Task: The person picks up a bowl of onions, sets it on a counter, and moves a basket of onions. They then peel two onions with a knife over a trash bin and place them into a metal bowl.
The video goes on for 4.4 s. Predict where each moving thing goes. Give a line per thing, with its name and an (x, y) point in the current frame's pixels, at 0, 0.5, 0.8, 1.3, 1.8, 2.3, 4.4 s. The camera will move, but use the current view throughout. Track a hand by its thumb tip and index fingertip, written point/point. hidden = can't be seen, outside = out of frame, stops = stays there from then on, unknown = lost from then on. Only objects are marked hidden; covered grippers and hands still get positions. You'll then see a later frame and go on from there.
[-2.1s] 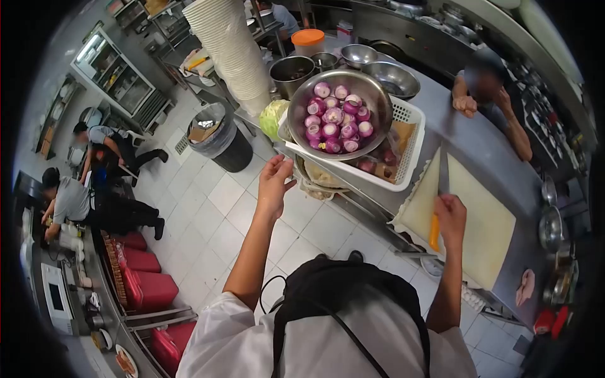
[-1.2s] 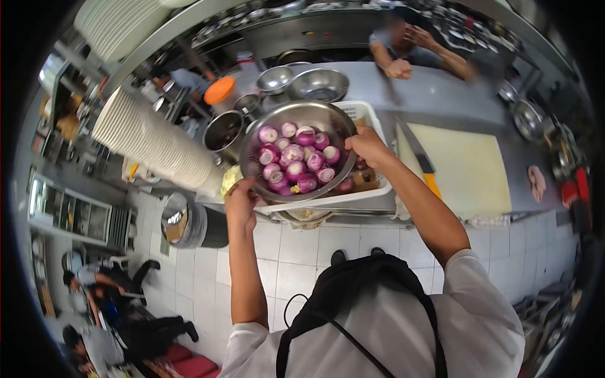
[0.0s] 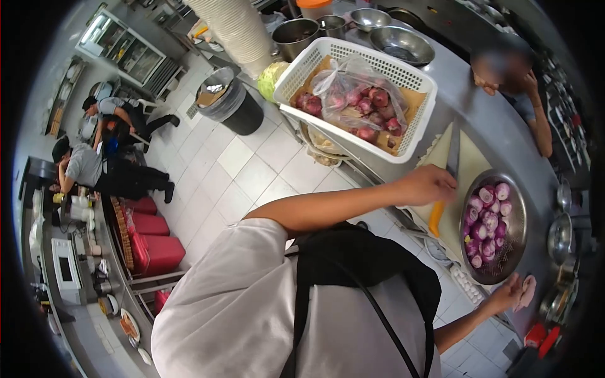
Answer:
orange-handled knife: (451, 168) (448, 167) (445, 165) (433, 173) (433, 173) hidden (438, 154)
white plastic basket of onions: (355, 100) (355, 100) (327, 89) (357, 96) stops
lined gray trash bin: (228, 101) (228, 101) (228, 101) (228, 101) (228, 101) (227, 102) (281, 171)
left hand: (452, 196)/(451, 190) (308, 131)/(307, 125) (293, 100)/(291, 92) (230, 89)/(237, 95) (221, 109)/(219, 110) (214, 107)/(219, 110) (282, 209)/(281, 205)
right hand: (518, 275)/(521, 274) (432, 211)/(441, 200) (428, 202)/(438, 191) (350, 200)/(353, 202) (311, 198)/(319, 204) (288, 207)/(296, 215) (427, 199)/(440, 191)

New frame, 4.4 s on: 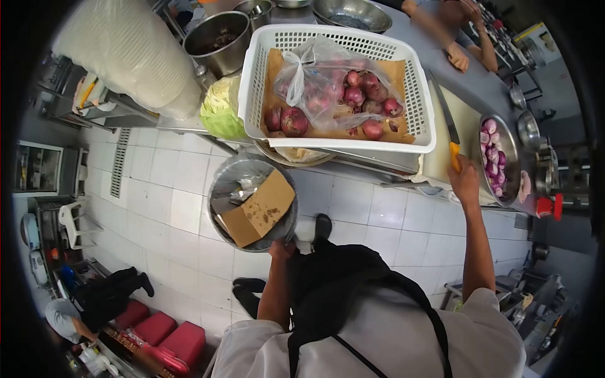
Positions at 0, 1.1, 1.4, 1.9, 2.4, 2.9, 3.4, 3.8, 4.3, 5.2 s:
orange-handled knife: (448, 123) (470, 174) (471, 168) (239, 219) (169, 253) (163, 260) (163, 275) (157, 268) (153, 236) (177, 222)
small red onion: hidden (380, 86) (378, 79) (245, 220) (208, 254) (199, 252) (194, 256) (190, 257) (182, 256) (186, 245)
left hand: (287, 243)/(281, 239) (382, 98)/(378, 83) (383, 92)/(376, 74) (250, 229)/(248, 203) (214, 269)/(209, 250) (214, 264)/(199, 248) (205, 272)/(192, 252) (200, 272)/(183, 253) (186, 267)/(177, 243) (174, 249)/(182, 235)
right hand: (452, 167)/(459, 155) (458, 217)/(463, 201) (451, 225)/(462, 199) (305, 280)/(321, 232) (222, 298)/(238, 254) (214, 295)/(218, 246) (207, 299)/(203, 252) (199, 297)/(197, 254) (191, 274)/(197, 245) (194, 243)/(205, 240)

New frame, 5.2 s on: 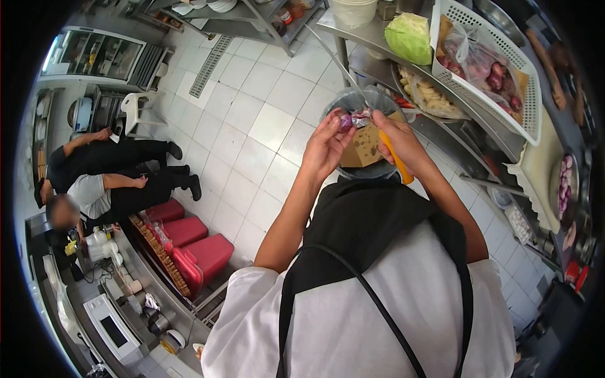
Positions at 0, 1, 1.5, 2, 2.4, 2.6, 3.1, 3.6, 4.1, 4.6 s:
orange-handled knife: (357, 92) (330, 111) (336, 106) (319, 109) (322, 104) (341, 104) (353, 111) (370, 102) (350, 92) (348, 98)
small red onion: (345, 120) (328, 124) (349, 121) (337, 129) (336, 132) (341, 136) (336, 129) (354, 123) (369, 113) (362, 117)
left hand: (332, 118)/(341, 111) (322, 124)/(327, 118) (348, 121)/(349, 114) (340, 131)/(341, 125) (343, 133)/(344, 122) (340, 135)/(343, 125) (328, 127)/(337, 124) (346, 114)/(347, 113) (363, 112)/(362, 107) (360, 117)/(354, 110)
right hand: (376, 114)/(367, 124) (358, 135)/(364, 125) (363, 138)/(371, 124) (348, 137)/(353, 118) (349, 128)/(347, 127) (359, 122)/(356, 139) (363, 119)/(359, 133) (382, 114)/(373, 122) (379, 128)/(383, 111) (379, 135)/(381, 114)

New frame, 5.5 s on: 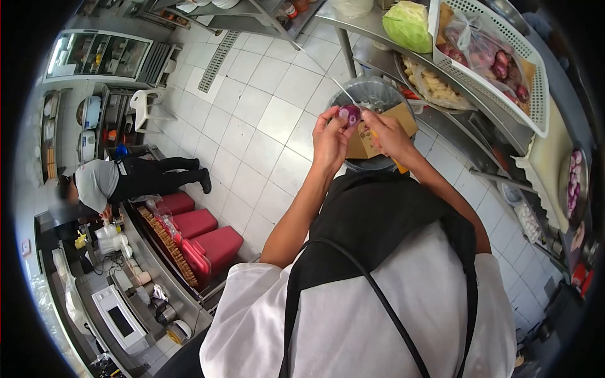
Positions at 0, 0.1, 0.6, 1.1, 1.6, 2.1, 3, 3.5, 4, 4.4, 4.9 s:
orange-handled knife: (342, 92) (344, 92) (354, 93) (353, 95) (365, 97) (344, 95) (343, 91) (351, 93) (345, 97) (335, 102) (335, 101)
left hand: (343, 118)/(337, 108) (341, 119)/(336, 109) (345, 114)/(340, 105) (355, 116)/(347, 106) (346, 113)/(349, 108) (345, 116)/(342, 108) (353, 116)/(345, 104) (349, 112)/(351, 105) stops
right hand: (366, 111)/(359, 121) (366, 111)/(361, 124) (373, 109)/(370, 133) (371, 112)/(370, 133) (379, 111)/(378, 132) (364, 115)/(364, 115) (364, 113)/(361, 109) (369, 112)/(368, 129) (368, 121)/(370, 109) (361, 129)/(366, 111) (362, 127)/(362, 115)

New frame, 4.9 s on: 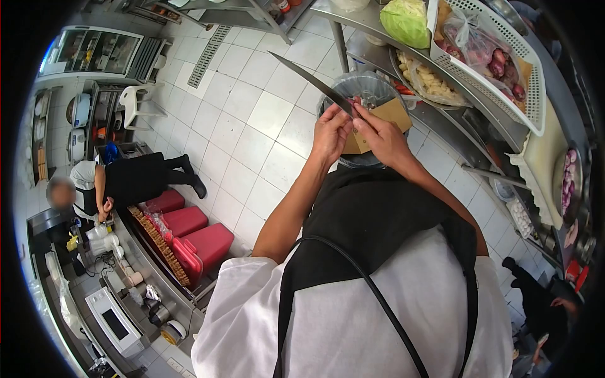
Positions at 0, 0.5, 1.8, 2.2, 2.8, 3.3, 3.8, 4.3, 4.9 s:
orange-handled knife: (331, 94) (360, 104) (333, 93) (331, 92) (349, 91) (327, 90) (334, 90) (361, 93) (359, 97)
small red onion: (348, 108) (347, 112) (347, 112) (347, 112) (344, 112) (345, 109) (349, 109) (346, 113) (323, 115)
left hand: (345, 111)/(348, 102) (340, 111)/(347, 103) (352, 116)/(352, 105) (352, 117)/(353, 106) (343, 116)/(342, 104) (344, 113)/(345, 107) (352, 114)/(350, 105) (340, 118)/(344, 107) (317, 116)/(318, 108)
right hand: (358, 122)/(358, 109) (368, 111)/(364, 108) (361, 120)/(367, 107) (359, 119)/(362, 109) (367, 110)/(365, 105) (358, 119)/(361, 103) (363, 115)/(362, 104) (375, 105)/(367, 116) (371, 105)/(363, 114)

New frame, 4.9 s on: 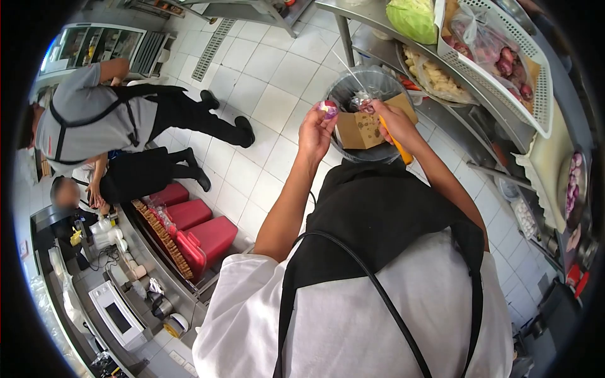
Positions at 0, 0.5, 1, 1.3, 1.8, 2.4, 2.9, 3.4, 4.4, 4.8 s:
orange-handled knife: (365, 93) (357, 96) (321, 94) (318, 95) (336, 92) (349, 90) (359, 103) (423, 135) (483, 160) (481, 154)
small red onion: (328, 110) (333, 118) (339, 111) (340, 109) (341, 111) (324, 115) (311, 122) (412, 101) hidden hidden
left hand: (321, 111)/(322, 102) (329, 120)/(328, 112) (339, 114)/(338, 107) (340, 112)/(338, 107) (337, 115)/(335, 104) (317, 121)/(323, 107) (305, 125)/(308, 113) (408, 103)/(411, 89) (577, 159)/(575, 150) (514, 65)/(519, 62)
right hand: (376, 101)/(368, 110) (368, 107)/(369, 112) (350, 119)/(357, 103) (349, 120)/(352, 104) (353, 106)/(349, 114) (360, 101)/(357, 107) (362, 110)/(363, 110) (428, 158)/(429, 154) (480, 200)/(476, 197) (483, 195)/(479, 192)

